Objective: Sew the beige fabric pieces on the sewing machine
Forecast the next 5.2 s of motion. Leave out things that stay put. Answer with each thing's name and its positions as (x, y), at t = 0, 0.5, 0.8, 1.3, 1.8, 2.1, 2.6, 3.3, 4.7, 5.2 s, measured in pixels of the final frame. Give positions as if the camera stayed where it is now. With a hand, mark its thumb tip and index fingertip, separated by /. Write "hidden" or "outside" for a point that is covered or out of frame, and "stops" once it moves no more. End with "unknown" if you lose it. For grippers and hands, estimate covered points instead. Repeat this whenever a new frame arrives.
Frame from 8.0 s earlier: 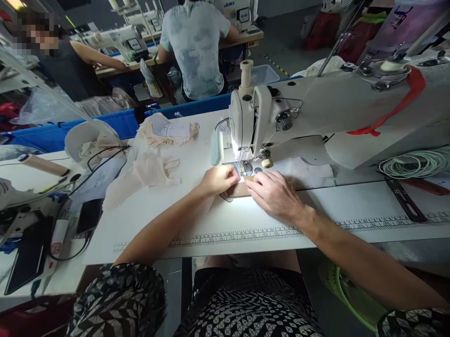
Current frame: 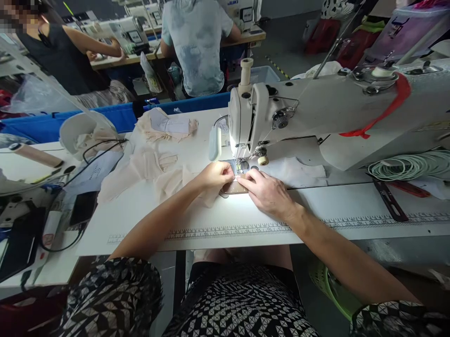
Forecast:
sheer beige fabric piece: (190, 183) (190, 182) (188, 183) (188, 182) (189, 180) (187, 181) (208, 182) (201, 230) (199, 248) (213, 249)
left hand: (232, 178)/(228, 180) (230, 191)/(238, 183) (233, 187)/(237, 182) (237, 183)/(235, 183) (238, 184)/(237, 183) (237, 181)/(236, 181) (208, 161)/(208, 160) (192, 206)/(184, 210) (194, 244)/(181, 252) (201, 239)/(199, 236)
right hand: (250, 185)/(239, 181) (247, 185)/(239, 182) (260, 174)/(247, 173) (263, 174)/(251, 171) (254, 160)/(260, 174) (255, 159)/(261, 174) (238, 187)/(234, 180) (227, 253)/(222, 254) (218, 247)/(214, 242) (229, 235)/(224, 226)

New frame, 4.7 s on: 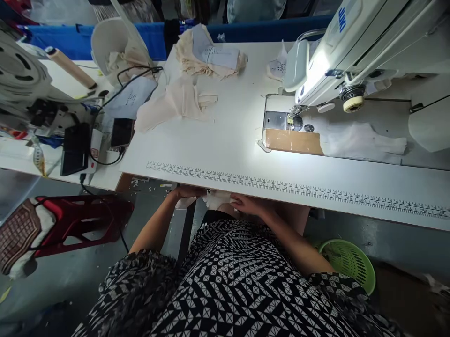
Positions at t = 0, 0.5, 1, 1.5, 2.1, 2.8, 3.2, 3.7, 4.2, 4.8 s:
sheer beige fabric piece: (213, 199) (224, 204) (224, 203) (225, 201) (225, 201) (225, 201) (225, 201) hidden hidden hidden
sheer beige fabric piece: (169, 103) (169, 103) (169, 103) (169, 103) (169, 103) (173, 106) (192, 110) (239, 148) (241, 149) (249, 152)
small white fabric piece: hidden hidden (340, 143) (337, 143) (280, 142) (275, 138) (274, 137) (273, 140) (275, 140) hidden
left hand: (210, 195)/(198, 198) (215, 193)/(212, 191) unknown
right hand: (229, 203)/(227, 198) (242, 196)/(239, 188) (266, 218)/(263, 214) (347, 143)/(347, 147) (295, 147)/(294, 152) (286, 138)/(280, 138) (284, 155)/(278, 148) (277, 153)/(275, 152) (287, 150)/(280, 151) (277, 150)/(274, 150)

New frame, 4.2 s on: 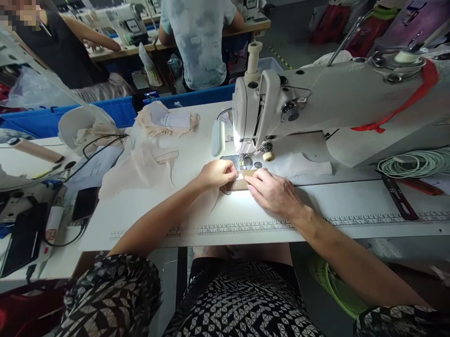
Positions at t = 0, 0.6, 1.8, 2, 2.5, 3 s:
left hand: (236, 175)/(232, 178) (237, 180)/(239, 179) (240, 177)/(241, 175) (240, 178)/(241, 176) (238, 175)/(239, 175) (230, 167)/(232, 164)
right hand: (251, 183)/(247, 183) (243, 185)/(243, 183) (254, 174)/(249, 173) (257, 162)/(254, 167) (257, 156)/(259, 166) (258, 161)/(256, 167)

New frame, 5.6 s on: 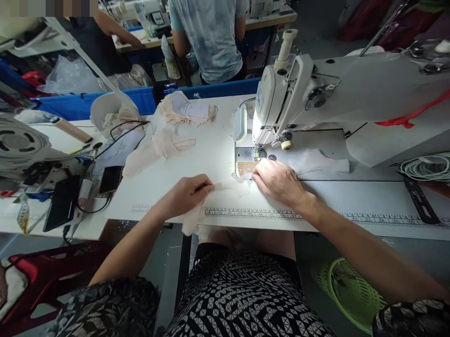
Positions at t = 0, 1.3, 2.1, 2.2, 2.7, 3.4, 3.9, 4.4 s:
sheer beige fabric piece: (200, 206) (206, 180) (205, 181) (204, 181) (201, 177) (201, 176) (204, 175) (204, 174)
left hand: (206, 183)/(202, 190) (247, 165)/(244, 167) (244, 165)/(243, 168) (244, 165)/(243, 168) (244, 161)/(243, 164) (248, 175)/(252, 170) (250, 169)/(255, 165) (250, 170)/(255, 165)
right hand: (254, 174)/(255, 180) (249, 179)/(252, 177) (262, 172)/(258, 174) (262, 172)/(257, 172) (258, 173)/(254, 173) (264, 166)/(254, 165) (269, 164)/(259, 160) (267, 149)/(266, 162)

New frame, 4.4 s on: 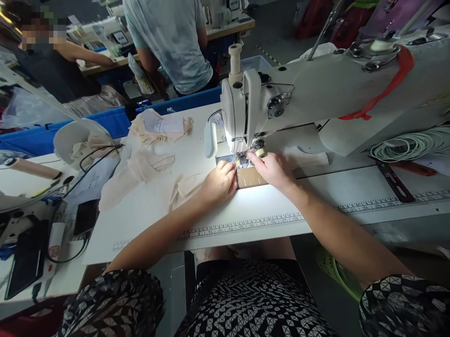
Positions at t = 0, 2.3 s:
sheer beige fabric piece: (191, 189) (216, 245)
left hand: (236, 176)/(241, 170) (205, 244)/(205, 236)

